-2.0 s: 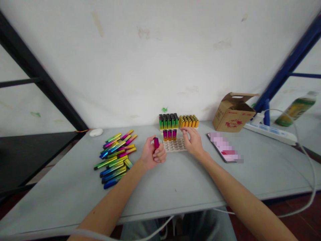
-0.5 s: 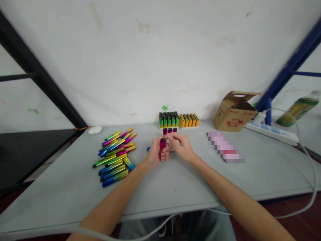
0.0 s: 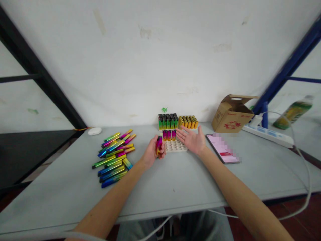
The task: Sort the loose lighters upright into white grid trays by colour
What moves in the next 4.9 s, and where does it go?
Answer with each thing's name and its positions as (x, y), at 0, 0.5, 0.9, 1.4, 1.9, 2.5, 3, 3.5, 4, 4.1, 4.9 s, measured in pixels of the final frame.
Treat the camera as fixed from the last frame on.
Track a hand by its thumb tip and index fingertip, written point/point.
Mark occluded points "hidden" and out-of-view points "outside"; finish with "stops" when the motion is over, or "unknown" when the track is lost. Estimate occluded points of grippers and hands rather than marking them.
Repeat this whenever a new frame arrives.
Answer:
magenta-gold gradient lighter: (159, 145) (157, 145) (156, 145) (157, 144) (157, 144) (156, 144) (157, 141) (163, 143) (168, 140) (175, 135) (179, 135)
left hand: (159, 133)/(162, 148) (158, 133)/(159, 149) (155, 131)/(157, 149) (157, 135)/(158, 148) (156, 137)/(158, 148) (156, 137)/(158, 148) (156, 134)/(161, 141) (170, 146)/(167, 147) (169, 146)/(165, 136) (169, 145)/(164, 134) (166, 148)/(159, 136)
right hand: (200, 123)/(180, 127) (177, 137)/(175, 136) (173, 144)/(174, 137) (174, 143)/(174, 137) (174, 143)/(175, 137) (174, 143)/(174, 137) (175, 142)/(175, 136) (171, 139)/(168, 138) (170, 136)/(170, 133) (177, 131)/(177, 127) (180, 132)/(181, 128)

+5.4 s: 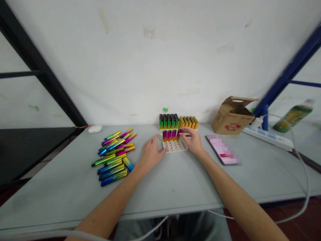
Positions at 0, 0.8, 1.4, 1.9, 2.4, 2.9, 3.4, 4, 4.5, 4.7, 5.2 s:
magenta-gold gradient lighter: (130, 139) (130, 139) (138, 138) (146, 139) (148, 139) (148, 138) (148, 135) (156, 144) (163, 149) stops
left hand: (166, 148)/(158, 135) (163, 146)/(160, 139) (138, 138)/(140, 135) (145, 140)/(142, 135) (148, 140)/(144, 144) (146, 139)/(146, 138) (155, 135)/(154, 134) (162, 151)/(168, 146) (170, 154)/(170, 155) (174, 151)/(173, 154) (174, 152)/(175, 152)
right hand: (180, 134)/(180, 129) (177, 153)/(176, 136) (173, 153)/(174, 137) (172, 153)/(174, 137) (172, 153)/(174, 137) (172, 153)/(174, 137) (172, 153)/(174, 138) (175, 138)/(171, 136) (167, 144)/(163, 146) stops

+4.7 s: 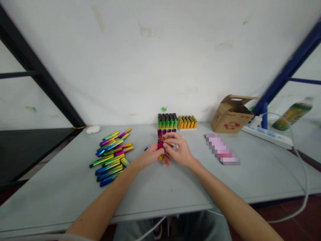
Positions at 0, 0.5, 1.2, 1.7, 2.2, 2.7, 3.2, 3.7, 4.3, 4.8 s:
left hand: (172, 151)/(172, 154) (173, 152)/(173, 152) (173, 153)/(174, 151) (174, 152)/(174, 151) (175, 152)/(175, 153) (161, 155)/(171, 151) (167, 152)/(169, 149) (167, 152)/(166, 151) (168, 151)/(166, 150) (163, 145)/(170, 145)
right hand: (165, 144)/(162, 146) (165, 145)/(162, 148) (165, 145)/(162, 151) (166, 146)/(163, 152) (167, 146)/(163, 152) (168, 142)/(163, 145) (164, 144)/(161, 145) (165, 144)/(161, 147) (164, 142)/(160, 144) (197, 124)/(185, 127)

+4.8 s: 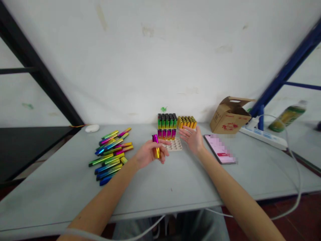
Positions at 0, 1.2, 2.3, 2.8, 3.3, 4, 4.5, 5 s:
magenta-gold gradient lighter: (156, 146) (151, 142) (151, 142) (152, 143) (152, 141) (165, 140) (170, 138) (180, 133)
left hand: (163, 145)/(170, 145) (152, 132)/(151, 146) (152, 133)/(153, 146) (153, 135)/(153, 146) (151, 135)/(156, 141) (169, 143)/(170, 142) (167, 142)/(168, 141) (164, 147)/(165, 148)
right hand: (197, 125)/(184, 127) (182, 131)/(178, 132) (182, 132)/(177, 132) (182, 132)/(177, 133) (182, 132)/(177, 133) (170, 140)/(169, 135) (174, 134)/(176, 130) (183, 130)/(183, 127)

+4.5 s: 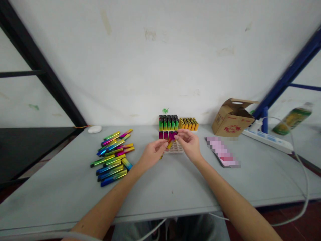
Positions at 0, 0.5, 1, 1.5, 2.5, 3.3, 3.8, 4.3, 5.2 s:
magenta-gold gradient lighter: (172, 139) (182, 135) (180, 136) stops
left hand: (168, 143)/(169, 143) (165, 149)/(167, 150) (166, 150)/(167, 152) (166, 151)/(167, 151) (163, 151)/(163, 149) stops
right hand: (175, 136)/(177, 132) (184, 132)/(185, 129) (182, 134)/(182, 130) (183, 136)/(180, 130) (175, 150)/(178, 128) (175, 144)/(178, 127) (177, 141)/(178, 127) (180, 139)/(179, 127) (182, 136)/(178, 130)

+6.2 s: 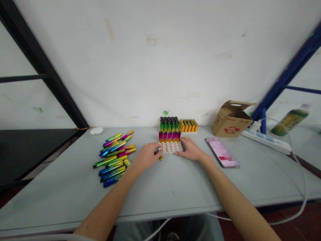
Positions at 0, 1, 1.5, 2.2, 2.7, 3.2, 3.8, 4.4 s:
magenta-gold gradient lighter: (127, 135) (133, 135) (145, 141) (147, 136) (148, 139) (155, 141) (157, 147) (165, 151)
left hand: (162, 150)/(162, 149) (138, 139)/(135, 135) (144, 142)/(145, 137) (149, 131)/(142, 124) (150, 130)/(153, 133) (158, 136)/(161, 137) (159, 142)/(160, 150) (170, 150)/(173, 156)
right hand: (174, 153)/(176, 140) (174, 154)/(177, 140) (174, 154)/(177, 141) (174, 154)/(176, 141) (174, 154)/(176, 140) (174, 154)/(176, 139) (176, 141)/(172, 139) (169, 143)/(167, 146)

